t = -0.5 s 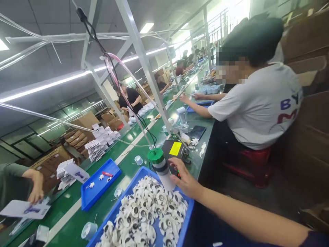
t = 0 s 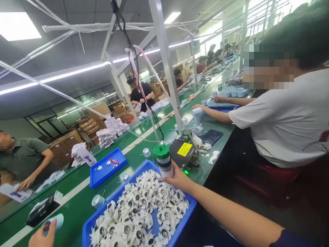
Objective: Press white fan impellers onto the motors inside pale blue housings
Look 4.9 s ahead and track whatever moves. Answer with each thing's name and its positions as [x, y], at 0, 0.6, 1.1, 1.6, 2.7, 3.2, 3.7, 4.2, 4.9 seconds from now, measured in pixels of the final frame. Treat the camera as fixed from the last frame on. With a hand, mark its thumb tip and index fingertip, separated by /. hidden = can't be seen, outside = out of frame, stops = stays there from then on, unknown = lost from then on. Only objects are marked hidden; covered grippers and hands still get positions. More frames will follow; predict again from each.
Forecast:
white dispenser bottle with green cap: [164, 162] [140, 173] [129, 182] [128, 178] [169, 161] stops
pale blue fan housing: [54, 223] outside outside outside outside outside outside outside [135, 244]
white fan impeller: hidden hidden hidden hidden hidden [137, 213] [137, 234] outside [141, 236]
left hand: [57, 215]/[53, 221] outside/[118, 229] outside outside outside outside outside/[123, 243] outside/[128, 229] outside/[132, 225]
right hand: [161, 179]/[161, 159] [142, 181]/[129, 175] [120, 205]/[121, 205] [118, 197]/[118, 199] [145, 217]/[143, 216] [139, 218]/[136, 211] [138, 230]/[136, 227] outside/[130, 242] [143, 236]/[138, 229]

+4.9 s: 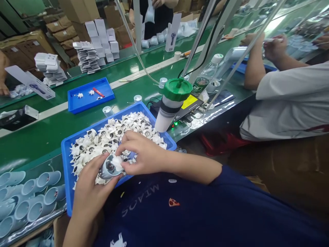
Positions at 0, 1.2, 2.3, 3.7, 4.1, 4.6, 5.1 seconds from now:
white dispenser bottle with green cap: [171, 104] [171, 104] [171, 106] [113, 110] [129, 93] [183, 96] [183, 96]
pale blue fan housing: [111, 167] [83, 145] [99, 116] stops
pale blue fan housing: hidden hidden [31, 170] [134, 180] [134, 172] [92, 163] [95, 164]
white fan impeller: [117, 163] [86, 145] hidden hidden hidden hidden hidden
left hand: [116, 170]/[110, 153] [89, 148]/[79, 136] [40, 171]/[21, 169] [138, 179]/[132, 179] [140, 177]/[133, 160] [100, 161]/[91, 155] [103, 165]/[94, 156]
right hand: [120, 163]/[115, 158] [149, 148]/[148, 150] [164, 120]/[171, 107] [112, 126]/[108, 115] [131, 104]/[122, 105] [150, 120]/[154, 111] [131, 129]/[128, 125]

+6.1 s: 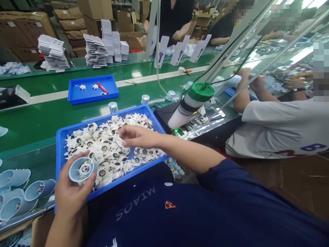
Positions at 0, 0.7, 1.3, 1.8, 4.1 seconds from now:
pale blue fan housing: [82, 170] [106, 173] [105, 165] [104, 170] [100, 112]
white fan impeller: [120, 140] [129, 153] [122, 154] [107, 167] hidden
left hand: [94, 169]/[84, 154] [119, 173]/[114, 153] [112, 167]/[105, 150] [110, 171]/[101, 156] unknown
right hand: [119, 146]/[116, 142] [136, 151]/[124, 149] [122, 157]/[120, 150] [105, 170]/[111, 166] unknown

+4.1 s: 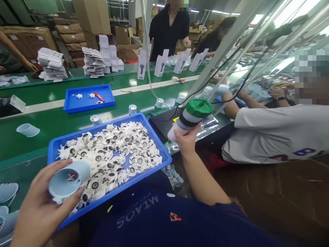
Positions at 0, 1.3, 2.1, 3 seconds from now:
pale blue fan housing: hidden [126, 193] [71, 180] [98, 183]

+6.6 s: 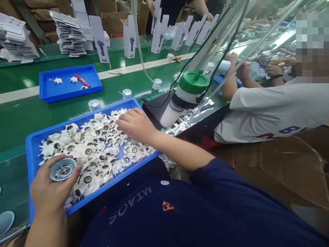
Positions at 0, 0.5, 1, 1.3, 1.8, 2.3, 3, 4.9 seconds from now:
pale blue fan housing: [63, 169] [59, 170] [89, 173] [94, 175] [107, 168] [62, 115] [63, 105] [35, 127]
white fan impeller: hidden hidden [109, 151] [99, 168] [108, 164] [60, 115] hidden hidden
left hand: [79, 160]/[65, 156] [78, 161]/[60, 157] [97, 175]/[84, 155] [104, 173]/[96, 154] [111, 169]/[108, 148] [73, 121]/[58, 108] [67, 106]/[61, 102] [15, 175]/outside
right hand: [124, 128]/[120, 127] [122, 121]/[118, 124] [113, 150]/[107, 147] [102, 169]/[97, 163] [107, 170]/[101, 164] [132, 161]/[133, 162] [132, 160]/[131, 162] [173, 109]/[173, 98]

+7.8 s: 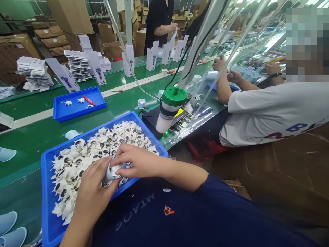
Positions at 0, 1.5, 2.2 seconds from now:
white fan impeller: [116, 170] [114, 173] [117, 178]
right hand: [116, 173]/[110, 169] [118, 172]/[110, 170] [118, 179]/[114, 171]

